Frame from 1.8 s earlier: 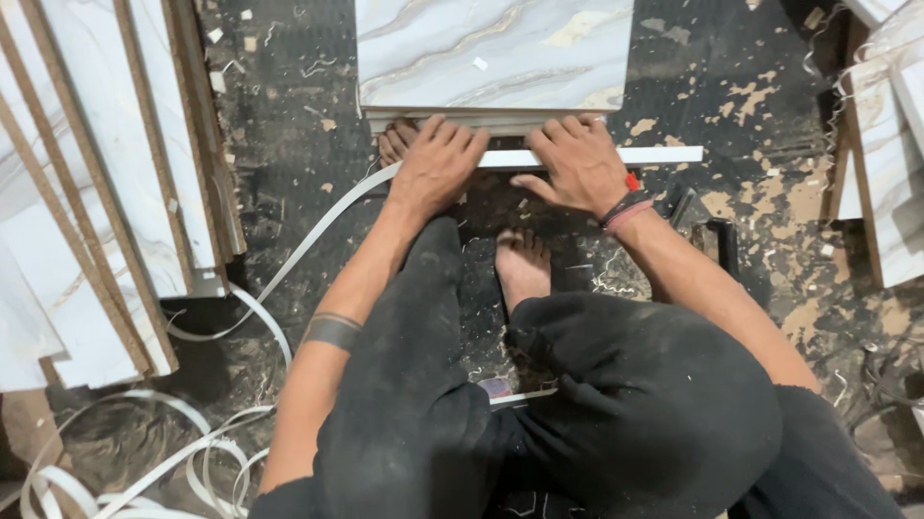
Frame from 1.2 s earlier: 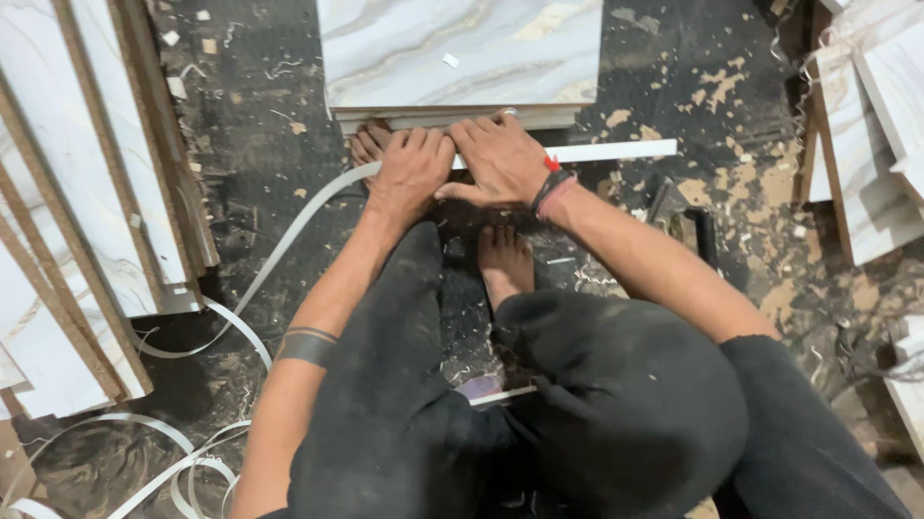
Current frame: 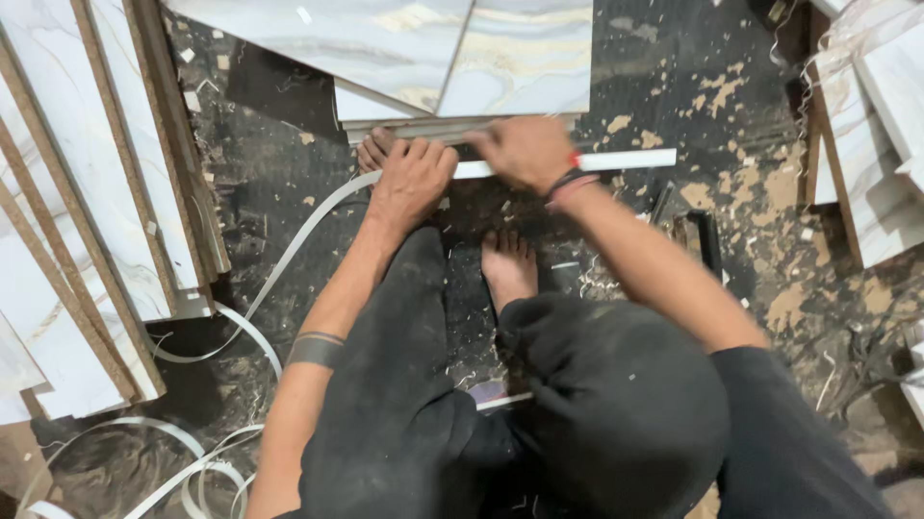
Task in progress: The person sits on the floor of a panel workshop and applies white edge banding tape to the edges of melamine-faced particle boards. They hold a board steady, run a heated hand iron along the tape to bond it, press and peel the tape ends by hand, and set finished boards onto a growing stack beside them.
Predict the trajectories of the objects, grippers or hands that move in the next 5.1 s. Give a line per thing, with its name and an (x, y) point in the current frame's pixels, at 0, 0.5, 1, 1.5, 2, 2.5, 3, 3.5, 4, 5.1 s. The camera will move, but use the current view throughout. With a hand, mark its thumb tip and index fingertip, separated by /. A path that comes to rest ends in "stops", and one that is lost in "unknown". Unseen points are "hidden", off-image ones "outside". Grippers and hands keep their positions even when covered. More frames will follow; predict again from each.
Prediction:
long marble-patterned board: (505, 169) (526, 162) (518, 156) (552, 148) (574, 146) (595, 155) (586, 166) (563, 171) (514, 181) (514, 174)
electric hand iron: (687, 239) (687, 239) (687, 239) (687, 239) (687, 239) (686, 255) (846, 210) (710, 187) (574, 198) (559, 188)
white edge banding tape: (312, 223) (305, 228) (294, 242) (301, 291) (259, 323) (256, 329) (242, 349) (233, 358) (287, 336) (293, 305)
left hand: (444, 170)/(442, 164) (446, 176)/(453, 151) (429, 172)/(420, 131) (539, 154)/(542, 128) (507, 163)/(506, 144) (511, 157)/(510, 141) (513, 160)/(512, 141) (519, 159)/(518, 140) (499, 132)/(489, 118) (515, 104)/(498, 108)
right hand: (469, 134)/(499, 146) (584, 116)/(607, 131) (529, 167)/(530, 140) (566, 162)/(573, 126) (618, 163)/(639, 127) (694, 198)/(688, 218) outside/(895, 138) outside/(756, 56) outside/(622, 72) outside/(611, 24)

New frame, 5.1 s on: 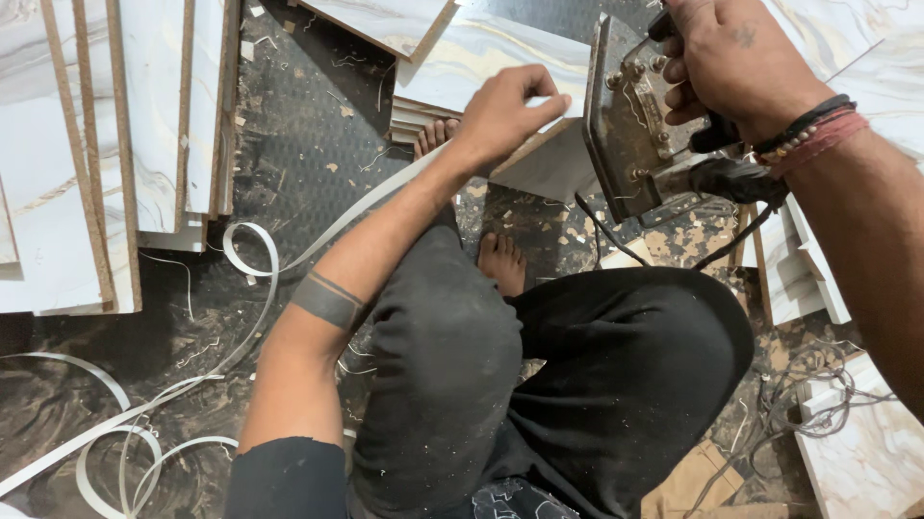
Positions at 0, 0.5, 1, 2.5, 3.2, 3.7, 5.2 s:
long marble-patterned board: (552, 159) (552, 159) (554, 168) (602, 159) (598, 163) (608, 163) (606, 156)
electric hand iron: (638, 123) (639, 118) (668, 120) (777, 292) (655, 297) (660, 276) (660, 276)
white edge banding tape: (344, 219) (344, 217) (338, 226) (266, 254) (266, 254) (266, 254) (359, 214)
left hand: (570, 99)/(549, 104) (540, 113)/(531, 105) (561, 136)/(559, 126) (556, 144)/(557, 130) (545, 154)/(545, 137) (556, 152)/(542, 140) (552, 155)/(550, 135)
right hand: outside/(665, 44) outside/(668, 36) (678, 4)/(676, 69) (786, 270)/(778, 289) (676, 248)/(666, 261) (752, 108)/(736, 68) (645, 90)/(637, 82)

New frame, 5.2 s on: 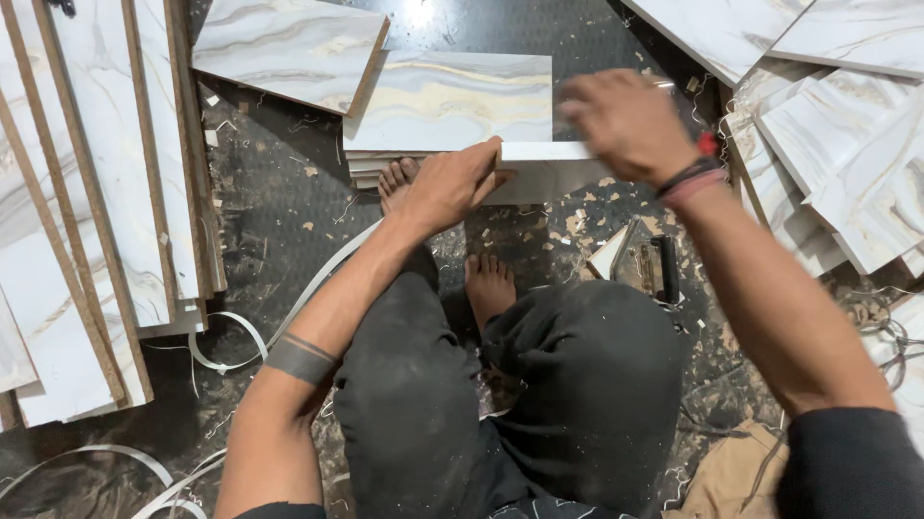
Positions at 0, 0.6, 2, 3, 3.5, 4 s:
long marble-patterned board: (552, 167) (548, 176) (646, 106) (598, 81) stops
grey-veined marble-patterned board: (292, 50) (292, 50) (292, 50) (292, 50) (283, 34) (416, 63)
white edge banding tape: (321, 277) (323, 275) (311, 293) (291, 273) (346, 100) (293, 210)
left hand: (498, 178)/(492, 158) (502, 178)/(493, 156) (421, 225)/(418, 197) (388, 164)/(357, 127) (321, 88)/(315, 92) (360, 39)/(342, 13)
right hand: (563, 101)/(563, 89) (552, 203)/(549, 100) (659, 187)/(652, 172) (522, 183)/(547, 131) (535, 192)/(548, 162) (532, 138)/(578, 71)

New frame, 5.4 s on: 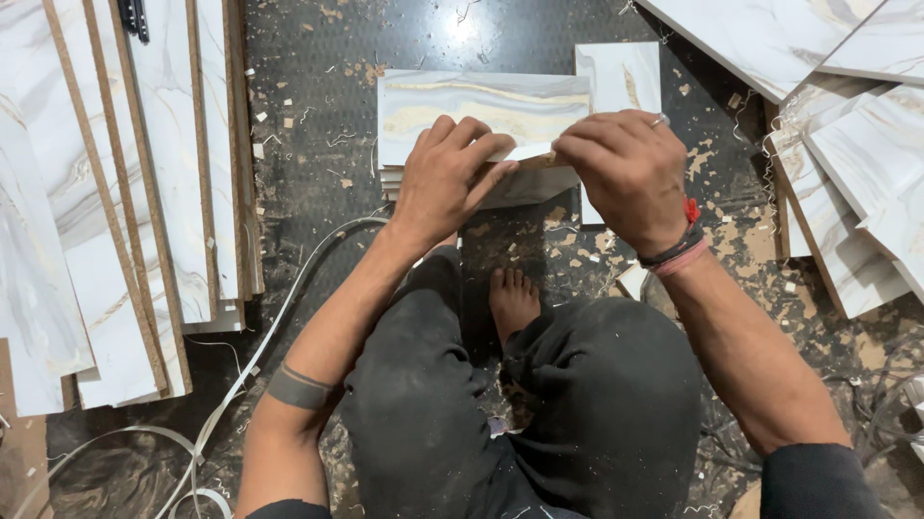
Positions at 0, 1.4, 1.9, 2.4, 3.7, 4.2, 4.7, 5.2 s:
grey-veined marble-patterned board: (528, 173) (566, 160) (564, 163) (562, 166) (469, 187) (476, 184) (477, 187) (472, 193)
electric hand iron: (655, 288) (655, 288) (679, 296) (696, 272) (518, 141) (504, 138) (498, 141) (505, 146)
white edge banding tape: (300, 274) (326, 259) (325, 260) (313, 262) (283, 296) (278, 305) (275, 301) (262, 283)
left hand: (510, 167)/(507, 146) (543, 146)/(540, 141) (543, 147)/(541, 141) (546, 148)/(542, 145) (460, 140)/(456, 125) (465, 125)/(461, 136) (472, 133)/(458, 130) (469, 151)/(470, 136)
right hand: (562, 154)/(560, 144) (642, 144)/(639, 130) (686, 267)/(695, 270) (736, 225)/(721, 237) (507, 35)/(535, 36) (498, 31)/(526, 44) (501, 32)/(529, 36) (500, 39)/(535, 41)

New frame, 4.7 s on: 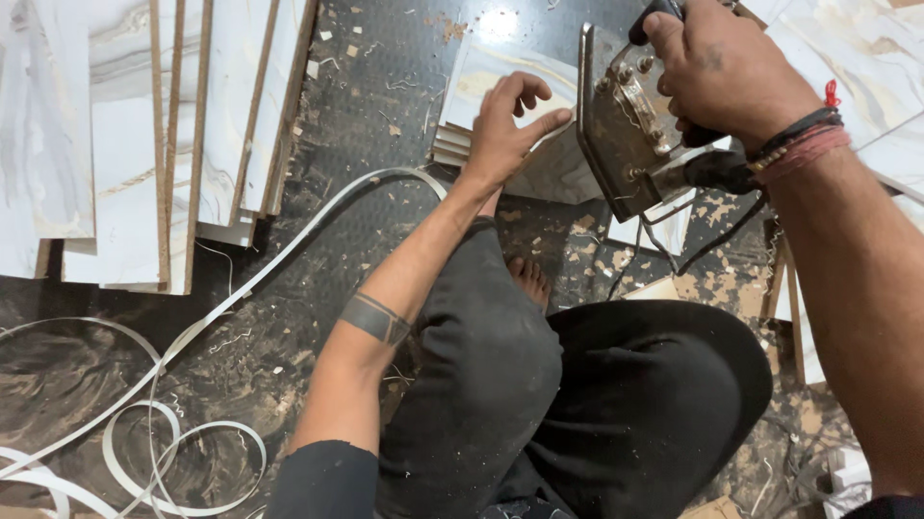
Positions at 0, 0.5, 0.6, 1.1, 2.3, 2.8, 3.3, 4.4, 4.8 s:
grey-veined marble-patterned board: (557, 167) (556, 170) (557, 170) (557, 172) (599, 154) (596, 157) (595, 165) (606, 160) (602, 158)
electric hand iron: (632, 123) (635, 129) (634, 127) (635, 130) (692, 454) (678, 324) (709, 308) stops
white edge banding tape: (312, 223) (308, 200) (314, 196) (313, 193) (371, 167) (364, 172) (336, 177) stops
left hand: (566, 114)/(550, 108) (562, 130)/(567, 116) (561, 131)/(565, 116) (559, 133)/(546, 90) (537, 134)/(537, 120) (535, 130)/(532, 118) (550, 146)/(550, 131) (552, 142)/(557, 116) (555, 142)/(558, 113)
right hand: (656, 22)/(669, 37) (650, 29)/(671, 43) (647, 26)/(668, 35) (649, 32)/(669, 35) (704, 406)/(704, 408) (702, 290)/(701, 298) (665, 108)/(672, 109) (732, 54)/(652, 106) (640, 172)/(650, 96)

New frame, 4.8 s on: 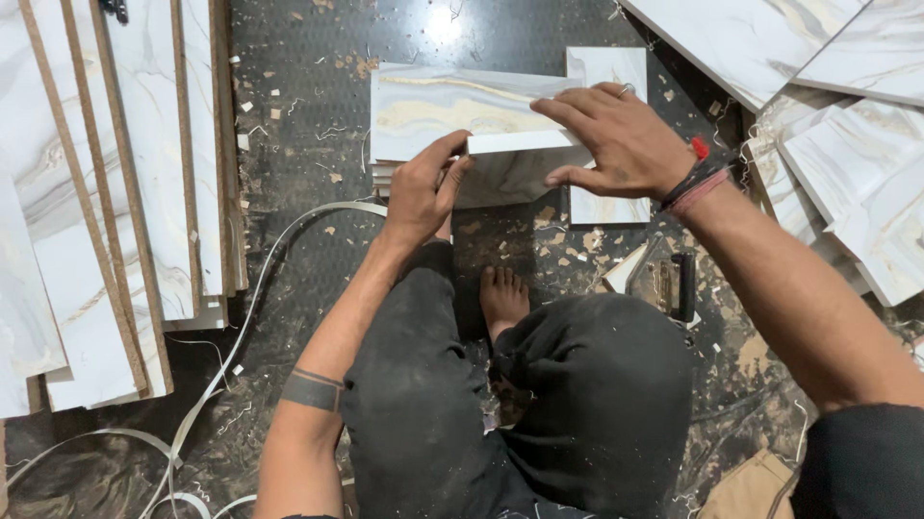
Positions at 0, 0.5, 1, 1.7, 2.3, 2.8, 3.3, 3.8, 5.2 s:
grey-veined marble-patterned board: (517, 164) (546, 150) (522, 162) (530, 167) (526, 167) (533, 170) (516, 178) (523, 172) (513, 202)
left hand: (469, 160)/(464, 132) (465, 177)/(462, 148) (469, 158)/(463, 132) (467, 159)/(461, 132) (470, 162)/(465, 137) (471, 165)/(465, 139) (467, 167)/(466, 149) (474, 168)/(471, 143) (426, 192)/(422, 183)
right hand: (551, 172)/(547, 92) (390, 212)/(359, 131) (574, 148)/(569, 68) (628, 134)/(625, 147) (607, 132)/(619, 135) (663, 65)/(645, 75) (457, 120)/(464, 61) (509, 112)/(517, 102) (596, 214)/(607, 196)

